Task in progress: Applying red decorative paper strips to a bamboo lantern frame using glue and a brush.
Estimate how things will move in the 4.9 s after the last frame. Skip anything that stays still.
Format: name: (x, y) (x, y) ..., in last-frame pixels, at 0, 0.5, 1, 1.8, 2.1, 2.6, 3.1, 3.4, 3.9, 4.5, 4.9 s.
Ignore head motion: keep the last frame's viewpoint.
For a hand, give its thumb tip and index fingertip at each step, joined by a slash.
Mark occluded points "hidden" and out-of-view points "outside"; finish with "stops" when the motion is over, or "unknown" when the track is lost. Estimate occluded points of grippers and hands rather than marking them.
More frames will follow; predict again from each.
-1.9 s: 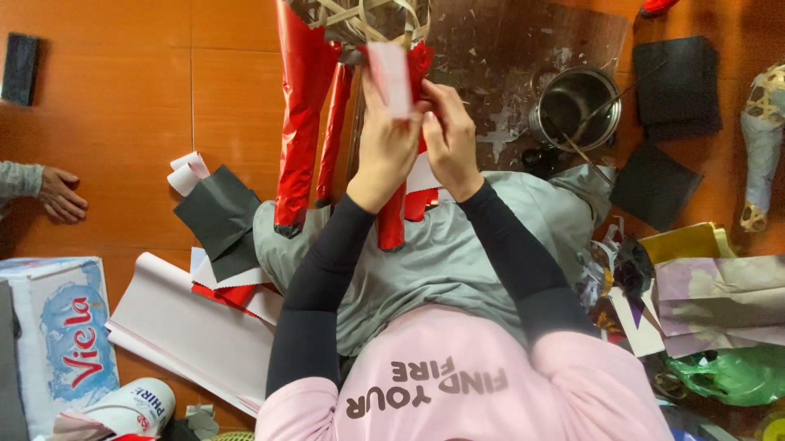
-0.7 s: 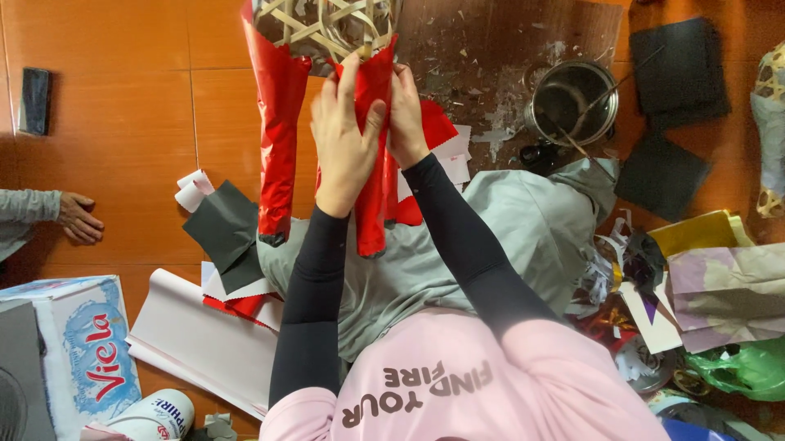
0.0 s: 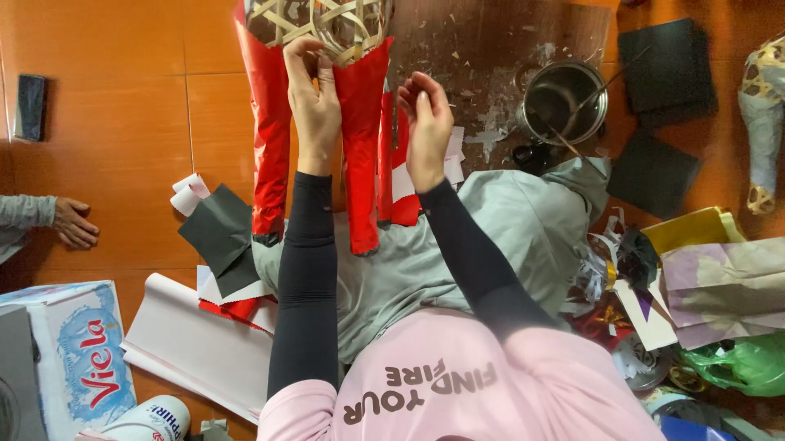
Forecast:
bamboo animal frame with red legs: (316, 92) (318, 98) (299, 102) (321, 112) (277, 132) (269, 141) (295, 130) (322, 148) stops
red paper strip with white back: hidden hidden hidden hidden (412, 179) (412, 179) (416, 167) (407, 176) (405, 155) (424, 176) (426, 174)
wooden glue brush: (567, 145) (567, 145) (567, 145) (567, 145) (567, 145) (567, 145) (567, 145) (567, 145) (567, 145) (582, 137) (560, 155)
left hand: (327, 55)/(322, 42) (327, 59)/(293, 25) (390, 170)/(340, 119) (311, 198)/(261, 169) (343, 237)/(305, 187) (265, 235)/(272, 198) (376, 233)/(379, 221) (416, 222)/(417, 209) (430, 194)/(430, 168) (424, 191)/(421, 179) (423, 204)/(420, 203)
right hand: (423, 91)/(416, 73) (386, 75)/(386, 61) (366, 48)/(386, 14) (418, 141)/(430, 102) (389, 223)/(408, 163) (382, 219)/(400, 168) (445, 173)/(446, 163) (449, 182)/(449, 179) (446, 175)/(449, 168) (594, 158)/(588, 145) (582, 171)/(584, 172)

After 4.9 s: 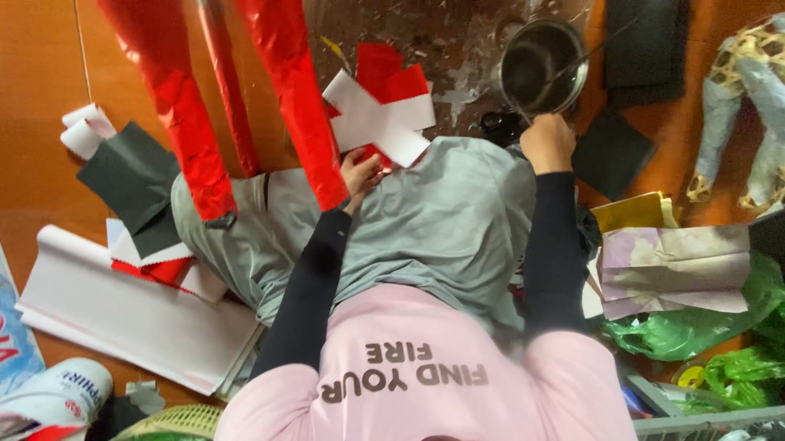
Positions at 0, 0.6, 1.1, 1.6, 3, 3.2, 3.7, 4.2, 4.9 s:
red paper strip with white back: (374, 119) (372, 116) (357, 105) (353, 131) (359, 119) (359, 119) (360, 118) (367, 125) (374, 130)
wooden glue brush: (522, 113) (520, 93) (482, 101) (354, 116) (387, 186) (385, 196) (394, 194) (396, 176) (519, 77)
left hand: (371, 150)/(367, 147) (408, 148)/(409, 163) (370, 158)/(371, 151) (367, 170)/(370, 164) (358, 142)/(371, 138) (356, 139)/(369, 133) (354, 137)/(364, 130) (362, 157)/(374, 153) (371, 156)/(378, 144)
right hand: (540, 126)/(542, 127) (514, 142)/(518, 131) (503, 133)/(500, 124) (394, 141)/(383, 127) (422, 224)/(417, 212) (418, 230)/(414, 220) (430, 235)/(421, 208) (431, 209)/(418, 188) (527, 122)/(532, 104)

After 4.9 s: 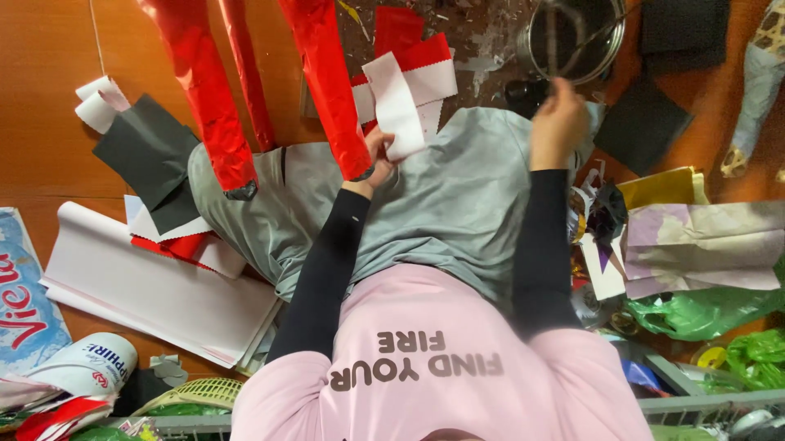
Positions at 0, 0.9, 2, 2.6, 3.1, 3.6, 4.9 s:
bamboo animal frame with red legs: (258, 67) outside outside outside outside outside outside
red paper strip with white back: (395, 105) (478, 83) (401, 9) outside outside outside outside
wooden glue brush: (552, 49) (579, 68) stops
left hand: (388, 135)/(396, 123) (308, 93)/(357, 74) outside outside outside outside outside
right hand: (553, 101)/(559, 81) (503, 80)/(493, 89) (462, 16)/(453, 28) outside outside outside outside

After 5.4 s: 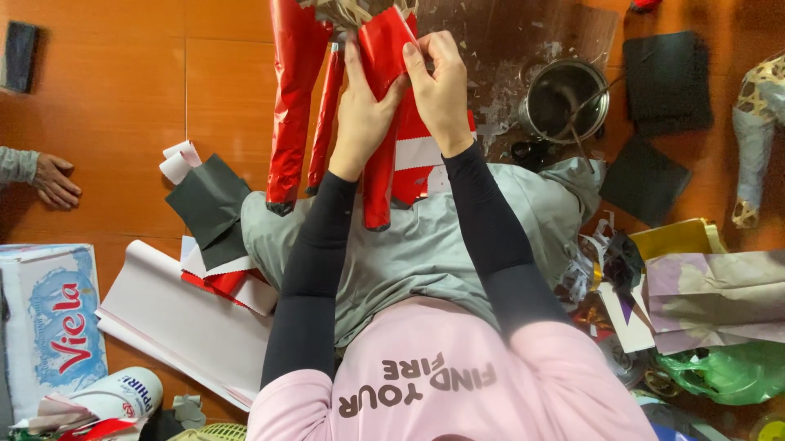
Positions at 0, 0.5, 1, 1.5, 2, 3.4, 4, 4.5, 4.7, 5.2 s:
bamboo animal frame with red legs: (337, 74) (340, 73) (338, 76) (328, 72) (322, 75) (322, 80) (321, 80) (336, 85) (354, 85) (339, 90)
red paper strip with white back: (385, 47) (377, 43) (361, 54) (371, 38) (372, 38) (364, 59) (359, 60) (379, 58) hidden hidden
left hand: (402, 78)/(344, 27) (382, 70)/(355, 37) (369, 57)/(362, 41) (387, 62)/(375, 38) (377, 72)/(362, 14) (384, 107)/(360, 72) (383, 105)/(361, 77) (378, 148)/(364, 115) (353, 190)/(368, 169) (310, 217)/(307, 169)
right hand: (408, 45)/(412, 57) (422, 46)/(410, 43) (390, 61)/(401, 44) (400, 58)/(394, 26) (380, 58)/(395, 50) (387, 48)/(389, 62) (379, 9)/outside (434, 8)/outside (440, 112)/(418, 95) (396, 223)/(399, 159)

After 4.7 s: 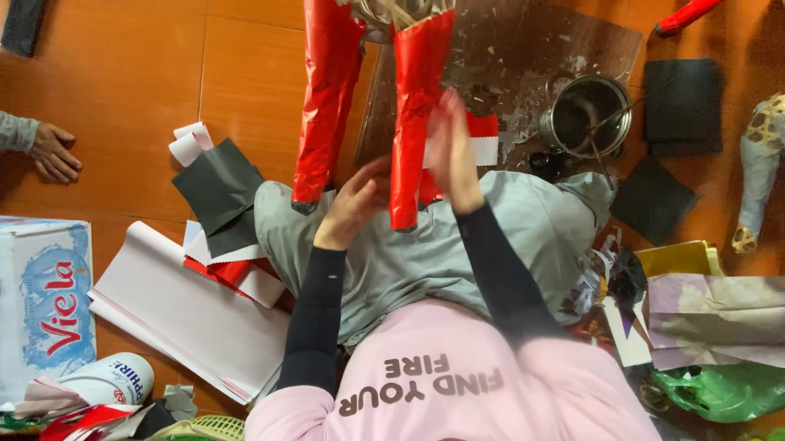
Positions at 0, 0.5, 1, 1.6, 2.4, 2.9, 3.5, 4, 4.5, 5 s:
bamboo animal frame with red legs: (374, 74) (359, 79) (350, 86) (320, 67) stops
stack of red and white paper strips: (476, 135) (476, 135) (476, 135) (476, 135) (466, 119) (462, 126) (451, 136) (451, 142) (455, 150) (482, 97)
red and white paper scraps: (445, 173) (445, 173) (445, 173) (445, 173) (445, 173) (445, 173) (445, 173) (445, 173) (445, 173) (492, 125)
left hand: (367, 179)/(382, 159) (325, 203)/(322, 155) (318, 211)/(317, 168) (412, 186)/(410, 172) (416, 154)/(409, 141) (425, 154)/(423, 152) (422, 164)/(396, 142) (416, 155)/(408, 149) (428, 185)/(430, 170) (417, 177)/(400, 151)
right hand: (461, 107)/(439, 88) (410, 215)/(416, 151) (399, 216)/(420, 159) (479, 196)/(480, 176) (472, 180)/(466, 182) (460, 173)/(460, 177) (459, 175)/(454, 177) (450, 172)/(452, 160) (441, 165)/(433, 163) (481, 116)/(501, 86)

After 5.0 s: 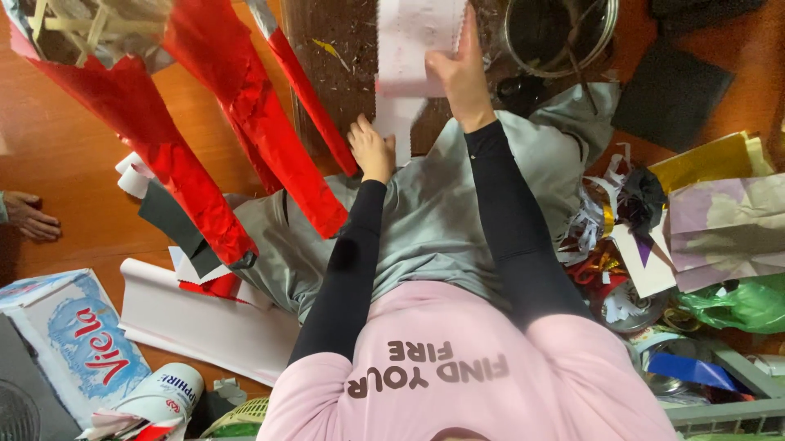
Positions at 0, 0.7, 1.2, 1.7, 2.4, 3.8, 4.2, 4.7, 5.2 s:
bamboo animal frame with red legs: (178, 92) (178, 92) (178, 92) (178, 92) (178, 92) (178, 92) (227, 128) (164, 129) (167, 128)
stack of red and white paper strips: (417, 43) (377, 87) stops
red and white paper scraps: (395, 126) (395, 169) (481, 78) (640, 76) (629, 97) stops
left hand: (391, 136)/(363, 114) (394, 174)/(395, 171) (416, 188)/(411, 173) (410, 178)/(398, 166) (408, 170)/(395, 176) (318, 163)/(309, 155) (334, 171)/(330, 156) (249, 187)/(277, 161) (407, 187)/(410, 164)
right hand: (431, 57)/(447, 7) (412, 131)/(419, 149) (491, 127)/(524, 85) (645, 94)/(706, 75) (430, 150)/(450, 147) (429, 172)/(423, 138) (426, 170)/(424, 132) (442, 119)/(453, 91) (463, 105)/(458, 67)

